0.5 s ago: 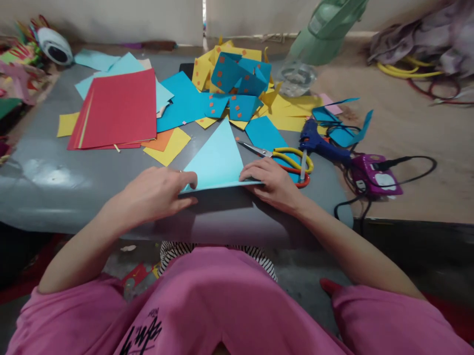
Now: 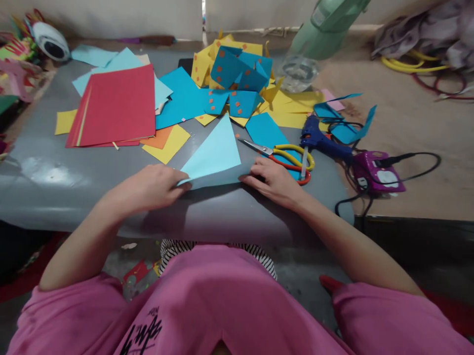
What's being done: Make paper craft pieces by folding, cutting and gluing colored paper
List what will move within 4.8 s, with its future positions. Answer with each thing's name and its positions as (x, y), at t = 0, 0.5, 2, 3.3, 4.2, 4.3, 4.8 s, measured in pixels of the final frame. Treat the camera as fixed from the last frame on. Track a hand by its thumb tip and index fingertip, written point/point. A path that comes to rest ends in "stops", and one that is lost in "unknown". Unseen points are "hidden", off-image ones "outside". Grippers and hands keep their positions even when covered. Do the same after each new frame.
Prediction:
left hand: (188, 184)/(179, 194) (185, 169)/(176, 169) (182, 182)/(165, 143) (197, 190)/(215, 184) stops
right hand: (241, 177)/(246, 184) (236, 171)/(248, 179) (235, 169)/(248, 177) (235, 171)/(242, 170) (238, 169)/(244, 168) (238, 169)/(240, 166) (229, 193)/(227, 185)

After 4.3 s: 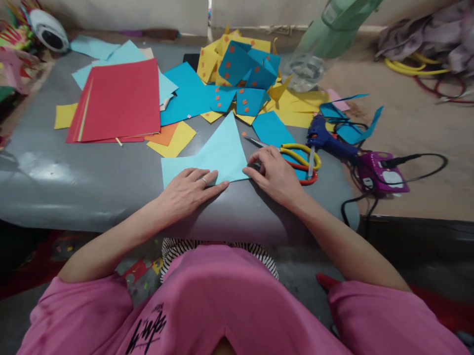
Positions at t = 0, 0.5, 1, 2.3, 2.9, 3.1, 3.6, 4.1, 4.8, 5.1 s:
light blue folded paper triangle: (221, 156) (222, 156) (220, 161) (212, 159) (214, 158) (215, 157) (213, 161) (217, 161) (215, 165) (215, 165)
scissors with red and yellow handles: (291, 158) (291, 158) (291, 158) (282, 155) (280, 151) (295, 140) (282, 174) (267, 179) (268, 184) (262, 182)
left hand: (204, 188)/(227, 184) (204, 189)/(225, 184) (161, 197)/(184, 188) (208, 194)/(205, 179) (204, 163)/(202, 156) (205, 164)/(198, 159) (204, 165)/(193, 160) (217, 159)/(207, 153) (220, 156)/(214, 155) (220, 156)/(215, 155)
right hand: (245, 168)/(247, 165) (236, 192)/(233, 184) (240, 188)/(237, 184) (289, 171)/(286, 154) (286, 163)/(288, 144) (293, 159)/(299, 137) (282, 184)/(279, 160) (267, 186)/(263, 168) (268, 197)/(265, 176) (261, 196)/(259, 174)

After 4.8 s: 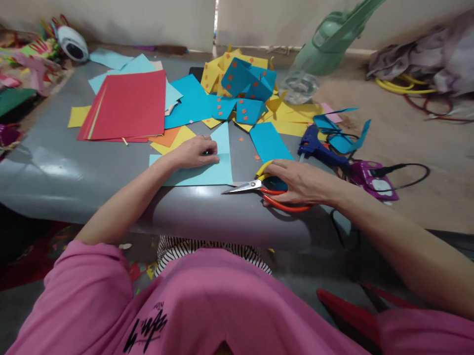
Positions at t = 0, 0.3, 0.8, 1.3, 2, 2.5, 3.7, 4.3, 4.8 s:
light blue folded paper triangle: (213, 167) (213, 167) (216, 166) (217, 166) (211, 163) (211, 162) (213, 158) stops
scissors with red and yellow handles: (262, 186) (257, 185) (256, 186) (248, 186) (241, 185) (236, 186) (237, 181) (234, 179) (228, 182)
left hand: (218, 158)/(212, 158) (218, 159)/(214, 157) (220, 159)/(221, 152) (221, 159)/(221, 151) (206, 150)/(214, 139) (188, 159)/(200, 148) stops
right hand: (262, 198)/(260, 179) (255, 197)/(254, 177) (254, 200)/(253, 179) (246, 199)/(248, 179) (239, 196)/(243, 178) (232, 197)/(238, 179) (237, 191)/(243, 175) (237, 187)/(240, 174) (230, 192)/(235, 176)

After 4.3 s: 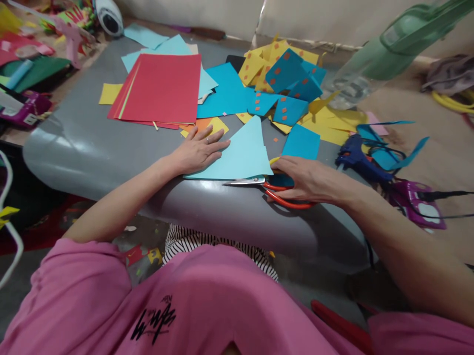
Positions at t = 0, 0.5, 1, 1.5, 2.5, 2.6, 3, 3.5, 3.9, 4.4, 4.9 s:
light blue folded paper triangle: (241, 155) (240, 154) (239, 152) (239, 152) (239, 149) (239, 148) (242, 145) (243, 153) (240, 156) (242, 152) (259, 130)
light blue paper strip: hidden hidden hidden hidden hidden hidden hidden hidden hidden (215, 171) (276, 175)
scissors with red and yellow handles: (267, 182) (261, 185) (254, 184) (246, 184) (233, 184) (230, 183) (225, 184) (244, 196) (316, 159) (316, 140) (367, 140)
left hand: (220, 153)/(229, 143) (220, 152)/(228, 142) (220, 152)/(229, 141) (219, 152)/(230, 141) (220, 152)/(230, 141) (220, 152)/(230, 141) (219, 152)/(230, 141) (219, 153)/(229, 142) (224, 147)/(229, 141) (223, 154)/(228, 135) (266, 158)/(267, 143)
right hand: (268, 191)/(270, 177) (261, 195)/(264, 178) (254, 193)/(261, 179) (247, 192)/(255, 178) (234, 193)/(236, 176) (232, 192)/(234, 175) (227, 192)/(229, 175) (247, 205)/(245, 187) (311, 168)/(319, 154) (309, 141)/(323, 141) (280, 158)/(275, 154)

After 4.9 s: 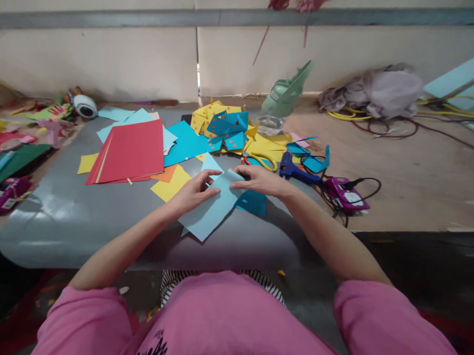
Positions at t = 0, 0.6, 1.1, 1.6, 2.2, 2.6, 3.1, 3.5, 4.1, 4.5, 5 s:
light blue folded paper triangle: (210, 168) (210, 197) (212, 206) (222, 198) (226, 212) (219, 218) (226, 216) (218, 171) (209, 149) (181, 175) (210, 152)
light blue paper strip: (215, 205) (236, 158) (253, 147) stops
left hand: (220, 188)/(220, 175) (203, 183)/(201, 174) (208, 188)/(200, 184) (223, 172)/(212, 180) (228, 176)/(224, 182) (222, 171)/(218, 182) (225, 178)/(220, 188) (201, 152)/(194, 154) (187, 151)/(183, 149) (175, 146)/(174, 154) (182, 148)/(177, 153)
right hand: (229, 186)/(229, 182) (241, 169)/(241, 148) (229, 186)/(224, 174) (226, 159)/(226, 163) (228, 155)/(232, 168) (221, 164)/(234, 177) (222, 164)/(241, 174) (256, 140)/(260, 121) (235, 166)/(222, 170) (219, 188)/(215, 191) (237, 166)/(229, 164)

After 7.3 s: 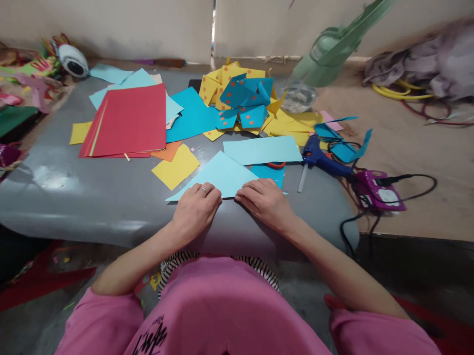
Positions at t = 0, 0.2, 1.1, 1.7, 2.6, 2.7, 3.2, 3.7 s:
left hand: (218, 196)/(214, 200) (217, 194)/(213, 198) (199, 188)/(190, 192) (192, 188)/(183, 192) (170, 184)/(182, 176) (191, 196)/(209, 184) (251, 236)/(239, 190) (211, 236)/(202, 193)
right hand: (235, 195)/(238, 196) (235, 194)/(239, 196) (235, 190)/(242, 194) (243, 188)/(250, 194) (253, 188)/(264, 194) (252, 188)/(264, 193) (253, 185)/(265, 193) (255, 188)/(266, 194)

